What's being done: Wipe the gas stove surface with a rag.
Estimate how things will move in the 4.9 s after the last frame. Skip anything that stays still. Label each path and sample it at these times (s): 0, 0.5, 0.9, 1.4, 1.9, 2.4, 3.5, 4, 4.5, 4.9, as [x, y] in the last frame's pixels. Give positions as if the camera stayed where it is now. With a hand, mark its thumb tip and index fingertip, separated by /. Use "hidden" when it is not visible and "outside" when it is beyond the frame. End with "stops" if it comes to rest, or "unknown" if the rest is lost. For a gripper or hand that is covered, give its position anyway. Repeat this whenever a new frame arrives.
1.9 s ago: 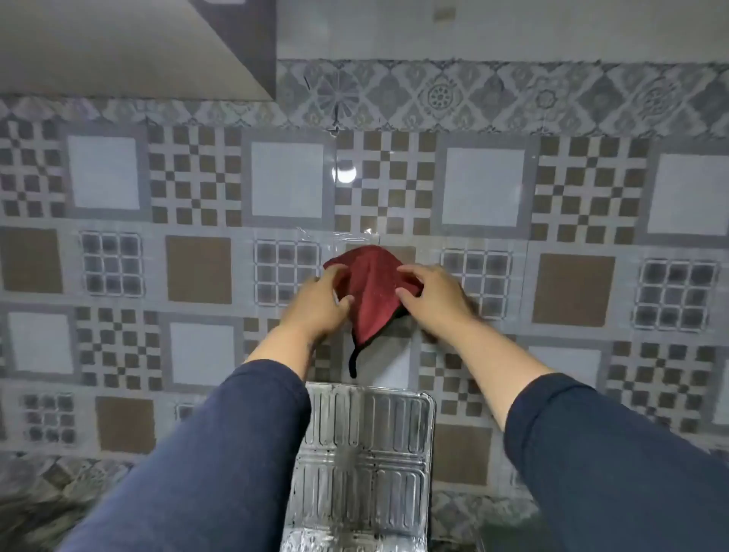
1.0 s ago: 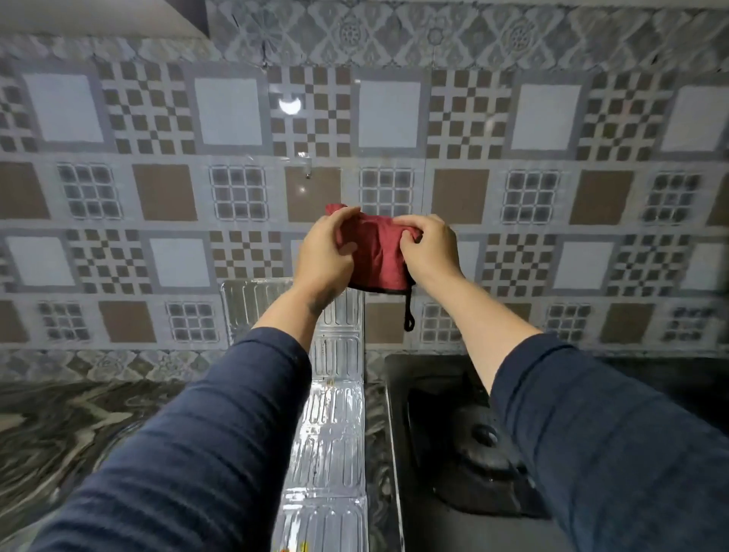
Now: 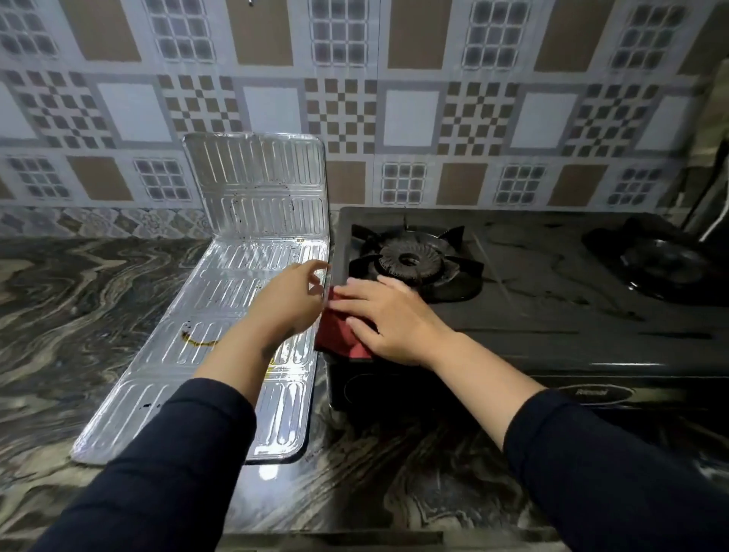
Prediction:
red rag with black trim: [345, 330] [481, 332] [473, 337] [686, 344] outside outside [551, 235] [569, 232] [528, 226] [536, 263]
left hand: [317, 287]/[328, 262] [413, 265]/[426, 256] [477, 266]/[493, 261] [572, 283]/[582, 277] [628, 274]/[645, 274] [631, 279]/[644, 279] [514, 212]/[520, 204] [514, 205]/[519, 198] [496, 209]/[495, 199] [481, 237]/[471, 225]
right hand: [350, 320]/[331, 304] [452, 327]/[449, 301] [442, 333]/[444, 306] [646, 323]/[665, 305] outside [684, 321]/[699, 300] [517, 229]/[531, 215] [584, 206]/[617, 206] [501, 215]/[506, 204] [496, 256]/[486, 239]

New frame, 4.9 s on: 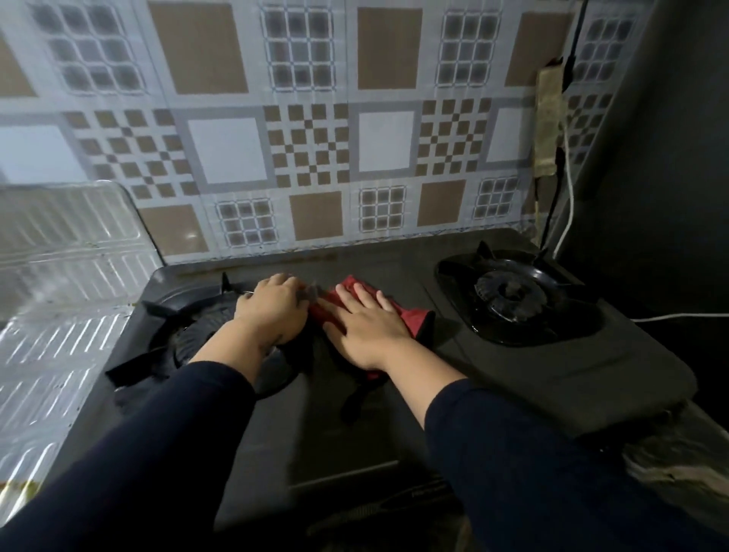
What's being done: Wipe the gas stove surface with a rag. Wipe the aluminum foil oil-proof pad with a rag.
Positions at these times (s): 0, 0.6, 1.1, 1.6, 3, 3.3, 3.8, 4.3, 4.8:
red rag with black trim: [376, 319] [390, 386] [376, 313] [344, 262] [268, 252] [334, 267] [363, 369] [188, 482] outside
left hand: [308, 296]/[303, 278] [316, 300]/[296, 275] [266, 274]/[253, 257] [236, 290]/[225, 266] [192, 296]/[161, 273] [197, 296]/[163, 275] [190, 303]/[165, 293] [11, 413]/[28, 404] outside
right hand: [325, 320]/[320, 294] [324, 367]/[334, 324] [314, 313]/[325, 280] [290, 267]/[304, 244] [247, 270]/[233, 258] [296, 273]/[292, 261] [301, 367]/[312, 330] [85, 527]/[129, 471] outside

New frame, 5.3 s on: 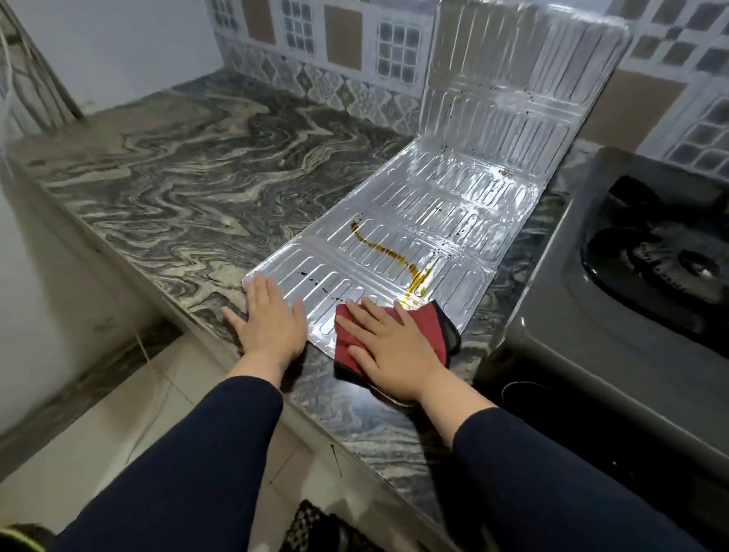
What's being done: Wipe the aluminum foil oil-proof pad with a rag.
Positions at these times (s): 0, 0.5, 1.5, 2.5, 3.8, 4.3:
red rag with black trim: [396, 339] [408, 287] [326, 301] [333, 258] [337, 303] [424, 236]
ribbed aluminum foil oil-proof pad: [439, 216] [432, 220] [421, 219] [423, 220] [397, 248] [381, 254]
left hand: [293, 299]/[266, 274] [284, 276]/[254, 257] [261, 258]/[258, 236] [262, 255]/[261, 234] [293, 248]/[275, 222] [289, 250]/[269, 220]
right hand: [351, 344]/[337, 313] [370, 273]/[373, 248] [291, 305]/[286, 280] [297, 259]/[296, 236] [291, 301]/[311, 265] [386, 223]/[399, 203]

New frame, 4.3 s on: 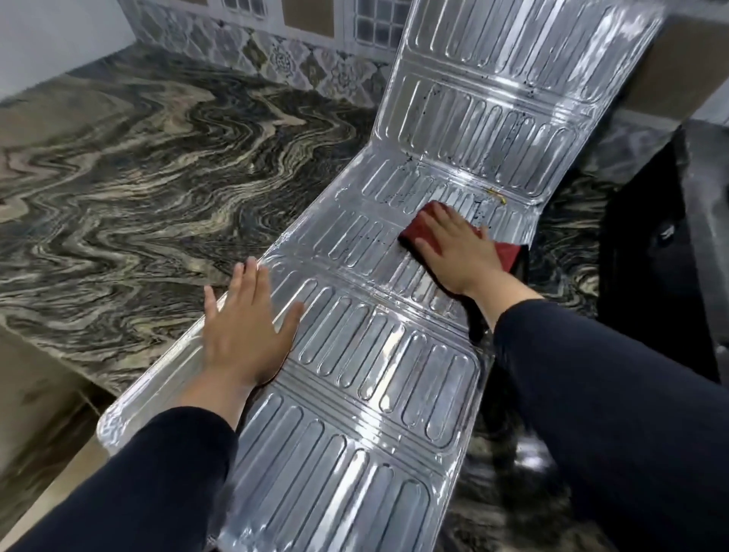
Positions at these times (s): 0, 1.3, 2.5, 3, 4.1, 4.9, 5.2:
red rag with black trim: [465, 250] [379, 235] [482, 292] [402, 322] [463, 239] [460, 187] [387, 233]
ribbed aluminum foil oil-proof pad: [399, 271] [350, 309] [358, 366] [292, 392] [322, 341] stops
left hand: [298, 298]/[259, 257] [272, 294]/[239, 260] [316, 297]/[275, 267] [274, 292]/[248, 256] [347, 270]/[320, 238] [343, 272]/[316, 238] [342, 273]/[316, 239]
right hand: [415, 240]/[422, 210] [333, 229]/[330, 203] [434, 279]/[437, 247] [350, 310]/[364, 267] [425, 214]/[430, 194] [428, 171]/[436, 156] [344, 231]/[334, 212]

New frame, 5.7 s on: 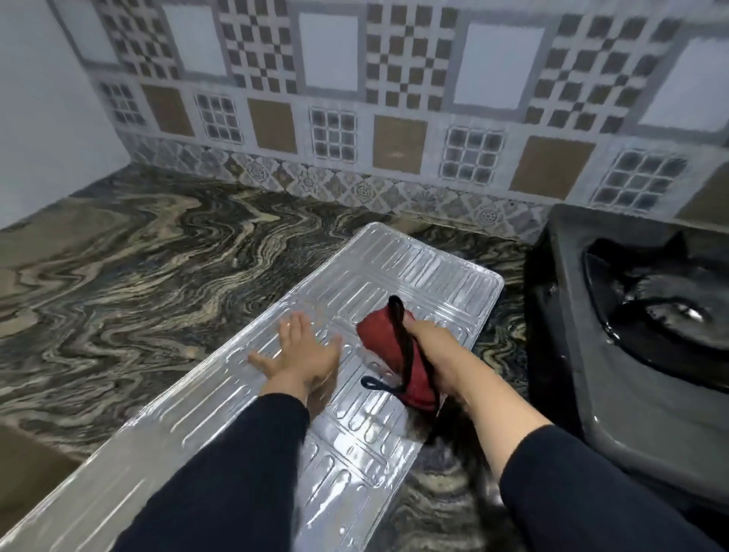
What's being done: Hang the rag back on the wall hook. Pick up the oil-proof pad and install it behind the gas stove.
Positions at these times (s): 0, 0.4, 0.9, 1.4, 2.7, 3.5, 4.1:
red rag with black trim: [399, 351] [491, 217] [590, 33] outside hidden hidden hidden
ribbed aluminum foil oil-proof pad: [313, 404] [406, 358] [406, 358] [406, 358] [406, 358] [259, 482] [154, 469]
left hand: [340, 328]/[305, 308] [469, 163]/[473, 166] outside outside [186, 354]/[196, 339] [188, 412]/[169, 388] [69, 350]/[71, 328]
right hand: [393, 312]/[381, 330] [529, 159]/[472, 176] outside outside [263, 334]/[251, 329] [200, 395]/[185, 385] [178, 296]/[177, 289]

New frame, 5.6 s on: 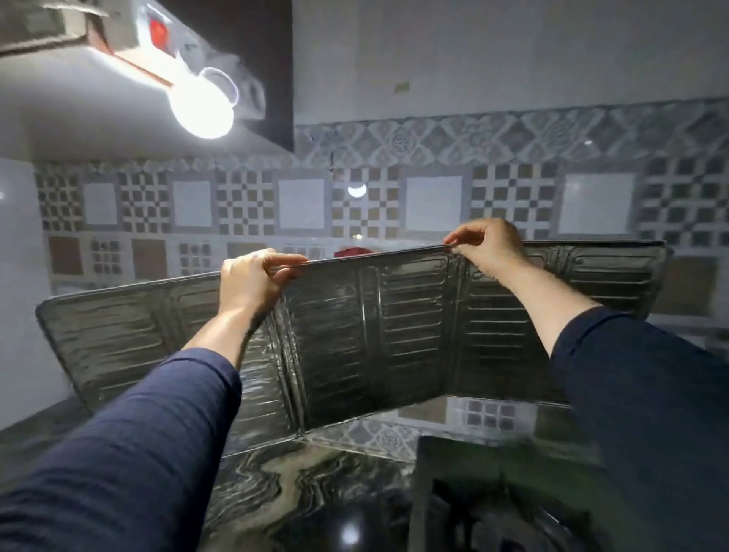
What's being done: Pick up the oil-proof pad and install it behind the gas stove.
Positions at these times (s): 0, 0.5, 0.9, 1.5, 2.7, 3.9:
ribbed aluminum foil oil-proof pad: [364, 336] [468, 363] [480, 401] [480, 400] [477, 391] [482, 399]
left hand: [304, 269]/[303, 258] [417, 309]/[417, 302] [434, 345]/[436, 341] [440, 345]/[443, 340] [407, 342]/[408, 340] [423, 349]/[420, 349]
right hand: [452, 253]/[444, 244] [537, 302]/[532, 293] [546, 354]/[540, 345] [466, 349]/[456, 340] [460, 332]/[446, 330] [466, 341]/[453, 339]

